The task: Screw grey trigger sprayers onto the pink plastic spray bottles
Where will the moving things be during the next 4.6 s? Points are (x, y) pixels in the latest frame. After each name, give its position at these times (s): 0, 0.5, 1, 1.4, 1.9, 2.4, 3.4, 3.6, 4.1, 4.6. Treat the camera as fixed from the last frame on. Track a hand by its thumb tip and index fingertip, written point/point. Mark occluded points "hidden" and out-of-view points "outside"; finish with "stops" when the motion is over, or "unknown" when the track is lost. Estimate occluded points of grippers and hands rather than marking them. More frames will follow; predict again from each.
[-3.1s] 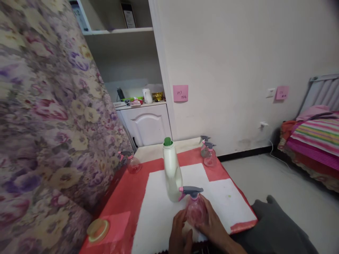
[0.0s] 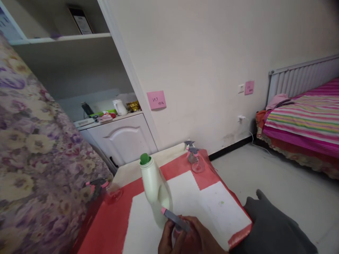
pink plastic spray bottle: (184, 241) (184, 241) (184, 240) (186, 240) (185, 241) (188, 241) (188, 246) (189, 246) outside (196, 252)
grey trigger sprayer with pink nozzle: hidden (176, 221) (177, 217) (177, 220) (177, 221) (178, 220) (156, 227) (155, 231) outside (174, 253)
right hand: (183, 235)/(180, 222) (182, 246)/(180, 223) (185, 247)/(181, 225) outside/(182, 222) outside/(182, 222) outside/(182, 223) outside/(186, 224) outside/(186, 223) outside/(187, 227) outside/(189, 227)

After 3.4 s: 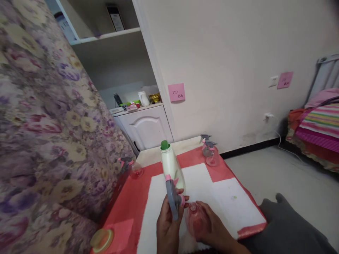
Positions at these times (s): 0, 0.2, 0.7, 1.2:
pink plastic spray bottle: (198, 221) (198, 221) (206, 230) (203, 228)
grey trigger sprayer with pink nozzle: (173, 198) (172, 200) (196, 220) (187, 219)
left hand: (182, 202)/(178, 192) (181, 204)/(178, 194) (193, 230)/(201, 211) (178, 234)/(182, 213)

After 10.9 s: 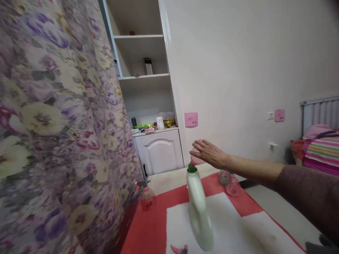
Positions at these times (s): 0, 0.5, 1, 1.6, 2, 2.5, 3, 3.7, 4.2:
pink plastic spray bottle: (199, 157) (201, 155) (221, 180) outside (240, 253) (241, 253) (244, 252) (244, 253) (253, 250)
grey trigger sprayer with pink nozzle: (181, 250) (181, 250) (181, 242) (180, 233) (191, 216) (223, 212) (233, 220) (228, 222) (232, 219)
right hand: (202, 155)/(192, 153) (204, 154)/(195, 151) (222, 191)/(217, 169) outside/(235, 235) outside/(235, 233) outside/(236, 231) outside/(235, 230) outside/(235, 229) (248, 235)/(238, 218)

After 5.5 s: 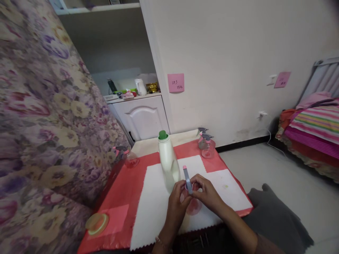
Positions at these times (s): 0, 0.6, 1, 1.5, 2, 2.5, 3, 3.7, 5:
left hand: (191, 195)/(188, 183) (190, 178)/(188, 184) stops

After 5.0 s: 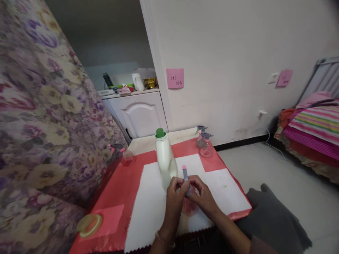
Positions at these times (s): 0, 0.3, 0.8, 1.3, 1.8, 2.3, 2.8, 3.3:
grey trigger sprayer with pink nozzle: (186, 180) (186, 180) (186, 180) (186, 179) (186, 180) (186, 180) (187, 184) (188, 189)
left hand: (188, 182)/(186, 187) (188, 182)/(186, 187) (189, 181)/(187, 186) (189, 181)/(187, 186) (188, 181)/(187, 186) (183, 186)/(186, 184) (194, 216)/(187, 188) (196, 225)/(188, 193)
right hand: (185, 193)/(186, 184) (185, 192)/(186, 185) (186, 192)/(185, 185) (185, 191)/(186, 184) (185, 193)/(185, 184) (190, 210)/(190, 186) (199, 213)/(193, 190) (203, 212)/(193, 193)

